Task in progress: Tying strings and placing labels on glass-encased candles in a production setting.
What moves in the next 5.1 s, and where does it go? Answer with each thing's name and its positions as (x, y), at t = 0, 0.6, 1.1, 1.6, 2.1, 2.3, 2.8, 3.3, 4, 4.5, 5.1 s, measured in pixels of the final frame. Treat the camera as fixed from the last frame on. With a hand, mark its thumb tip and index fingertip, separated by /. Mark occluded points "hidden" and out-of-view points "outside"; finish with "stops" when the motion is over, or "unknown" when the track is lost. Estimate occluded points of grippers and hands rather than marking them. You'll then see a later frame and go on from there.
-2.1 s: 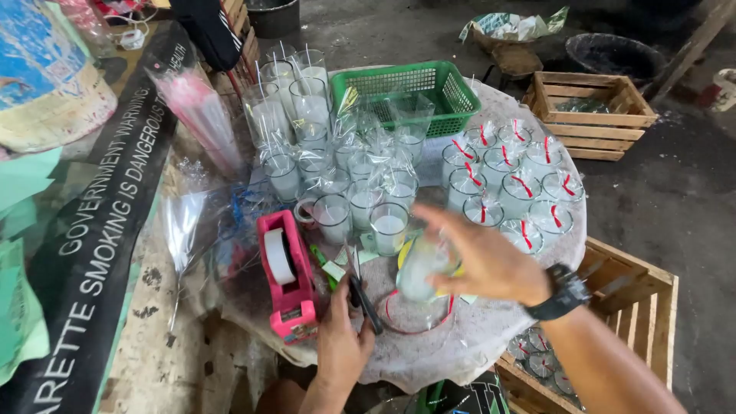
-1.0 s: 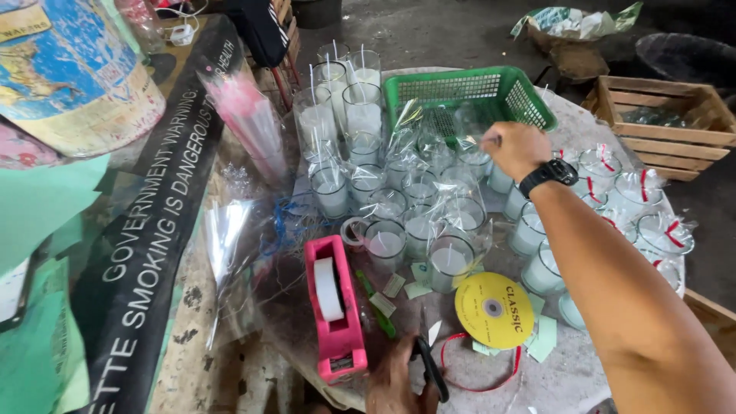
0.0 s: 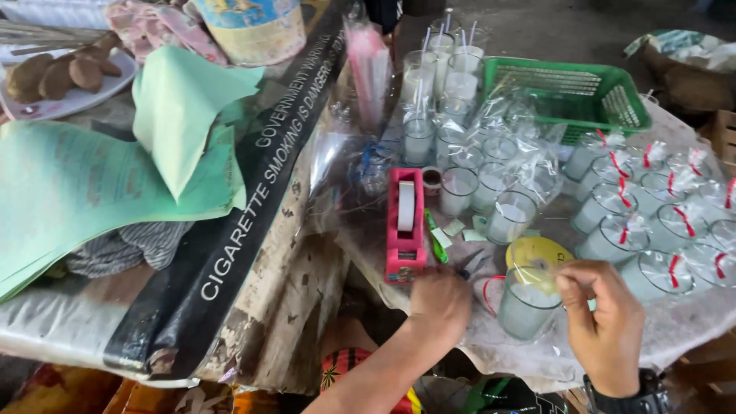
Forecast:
glass candle in clear cellophane: (530, 304) (517, 292) (517, 292) (517, 292) (517, 292) (517, 292) (513, 292) (510, 295) (508, 297) (513, 294) (518, 299)
black-handled scissors: (466, 269) (465, 290) stops
thin tying string: hidden hidden (373, 151) (447, 238) (467, 235) (478, 257) hidden hidden (491, 284) stops
left hand: (451, 299)/(449, 302) (372, 183)/(371, 184) (367, 143)/(374, 152) (434, 227)/(444, 230) (467, 230)/(483, 240) (473, 248)/(490, 260) (513, 308)/(512, 256) (514, 292)/(518, 261) (520, 279)/(525, 270) (513, 269)/(512, 275) (528, 277)/(524, 278)
right hand: (564, 278)/(561, 278) (569, 311)/(593, 270) (608, 320)/(618, 294) (600, 306)/(603, 282) (634, 280)/(634, 237) (533, 313)/(544, 251) (526, 313)/(547, 243) (529, 296)/(535, 246) (535, 279)/(529, 273) (585, 293)/(565, 261) (551, 282)/(540, 273)

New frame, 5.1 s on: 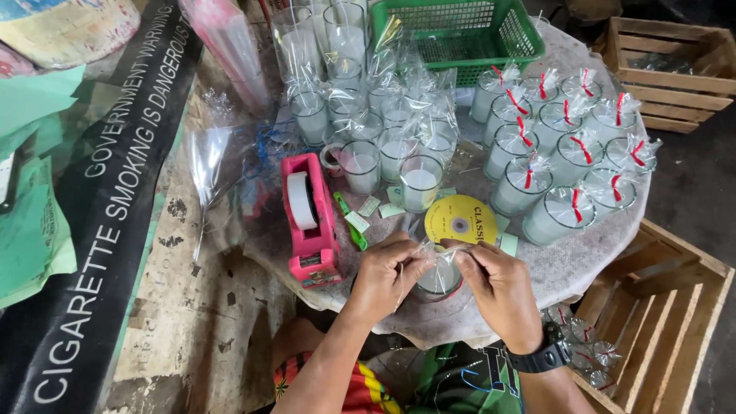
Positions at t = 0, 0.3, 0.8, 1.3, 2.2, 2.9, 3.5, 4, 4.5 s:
glass candle in clear cellophane: (438, 274) (432, 277) (435, 275) (432, 277) (431, 281) (428, 277) (440, 296) (443, 291) (437, 294)
thin tying string: (401, 279) (404, 279) (419, 248) (418, 253) (426, 259) (405, 244) (428, 273) (410, 254) (448, 275)
left hand: (433, 260)/(429, 261) (432, 258)/(429, 255) (424, 262)/(420, 259) (419, 265)/(415, 252) (421, 266)/(428, 261) (387, 244)/(406, 259) (408, 282)/(408, 275) (385, 240)/(375, 245) (441, 264)/(431, 265)
right hand: (458, 257)/(448, 248) (445, 277)/(442, 242) (453, 263)/(447, 253) (445, 265)/(450, 271) (435, 269)/(454, 280) (450, 259)/(435, 264) (450, 298)/(442, 290) (456, 294)/(443, 286) (453, 292)/(454, 284)

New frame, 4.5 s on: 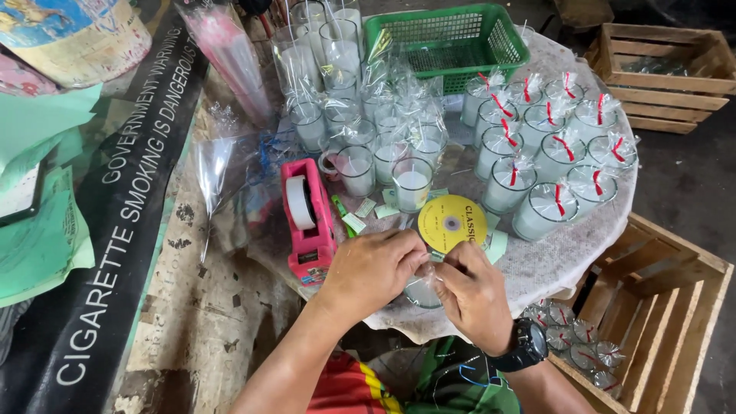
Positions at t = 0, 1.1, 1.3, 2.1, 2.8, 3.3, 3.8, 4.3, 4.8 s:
glass candle in clear cellophane: (423, 285) (391, 367) (404, 338) (436, 264) (421, 273) (438, 264) (440, 265) (419, 271) (421, 266)
thin tying string: (428, 262) hidden hidden (430, 245) (423, 248) (419, 248) (416, 248) (413, 249) hidden
left hand: (422, 252)/(413, 254) (435, 342)/(442, 338) (441, 370)/(435, 381) (425, 271)/(420, 277) (417, 259)/(417, 278) (449, 267)/(448, 265) (441, 267)/(431, 281) (401, 257)/(394, 277) (415, 271)/(405, 285)
right hand: (432, 277)/(434, 271) (499, 344)/(488, 359) outside (441, 237)/(448, 251) (420, 249)/(425, 264) (431, 244)/(421, 254) (430, 241)/(424, 254) (424, 263)/(421, 257) (411, 249)/(413, 263)

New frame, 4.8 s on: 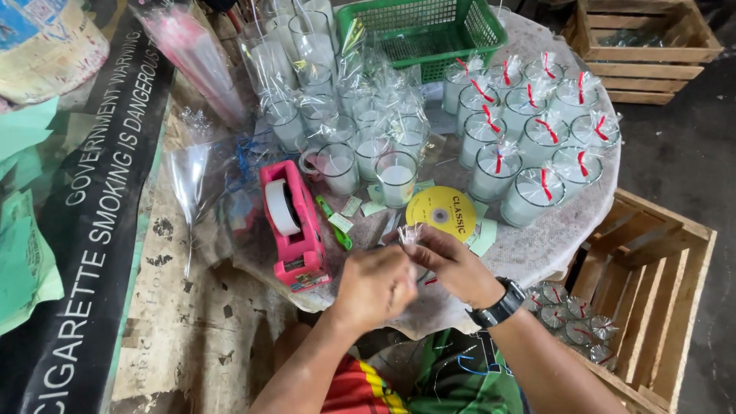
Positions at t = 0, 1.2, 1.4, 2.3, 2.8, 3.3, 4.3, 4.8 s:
thin tying string: hidden (406, 240) (400, 233) (411, 239) (411, 240) (407, 241) (405, 257) (412, 262)
left hand: (408, 268)/(399, 282) (397, 242)/(395, 269) (369, 222)/(381, 215) (402, 248)/(405, 251) (408, 242)/(407, 244) (402, 250)/(401, 254) (406, 253)/(395, 254) (396, 238)/(387, 256)
right hand: (402, 246)/(406, 260) (406, 255)/(404, 254) (406, 247)/(406, 254) (410, 247)/(412, 253) (415, 249)/(412, 254) (416, 254)/(417, 255) (421, 281)/(419, 281) (433, 278)/(430, 285)

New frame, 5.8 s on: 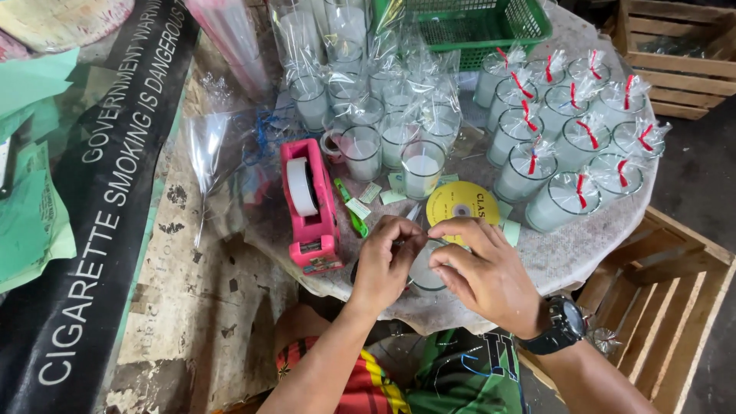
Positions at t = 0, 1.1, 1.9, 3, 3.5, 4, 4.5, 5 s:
black-handled scissors: (406, 222) (406, 222) (406, 222) (396, 246) (369, 300) (372, 328) (357, 301) (402, 268)
thin tying string: (428, 238) (441, 249) (438, 253) hidden (451, 252) (425, 249) (422, 246) (442, 243)
left hand: (421, 234)/(420, 237) (438, 247)/(434, 249) (430, 253)/(418, 261) (387, 278)/(378, 254) (362, 317)/(367, 277) (370, 354)/(376, 334) (358, 340)/(343, 300) (374, 282)/(374, 268)
right hand: (435, 266)/(437, 265) (445, 257)/(441, 265) (442, 264)/(453, 261) (424, 298)/(462, 240) (464, 263)/(462, 259) (435, 254)/(435, 256) (424, 252)/(427, 232) (452, 249)/(452, 238)

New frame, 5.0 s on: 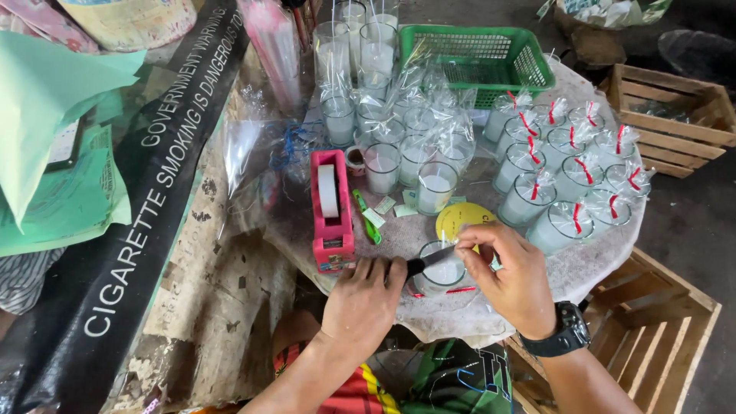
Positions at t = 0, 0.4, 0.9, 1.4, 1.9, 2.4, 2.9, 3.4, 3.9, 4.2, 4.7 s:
glass candle in clear cellophane: (439, 266) (441, 266) (447, 258) (461, 259) stops
black-handled scissors: (416, 266) (393, 263) (370, 268) stops
short red ribbon piece: (455, 291) (455, 291) (457, 291) (445, 263) (455, 234) (456, 266) (448, 252) (439, 239) (448, 254) (452, 256) (446, 260)
left hand: (389, 278)/(390, 264) (377, 295)/(369, 285) (458, 284)/(446, 225) (450, 268)/(452, 247) (437, 223)/(431, 221) (452, 270)/(449, 258) (454, 266)/(452, 267) (442, 242)/(433, 238) (441, 251)/(440, 255) (445, 251)/(443, 256) (443, 258)/(435, 258)
right hand: (464, 250)/(465, 240) (477, 277)/(478, 261) (461, 299)/(468, 300) (470, 253)/(468, 259) (483, 235)/(486, 235) (470, 276)/(477, 274) (465, 254)/(444, 242) (458, 252)/(456, 255) (463, 249)/(461, 248) (470, 254)/(465, 243) (463, 260)/(464, 259)

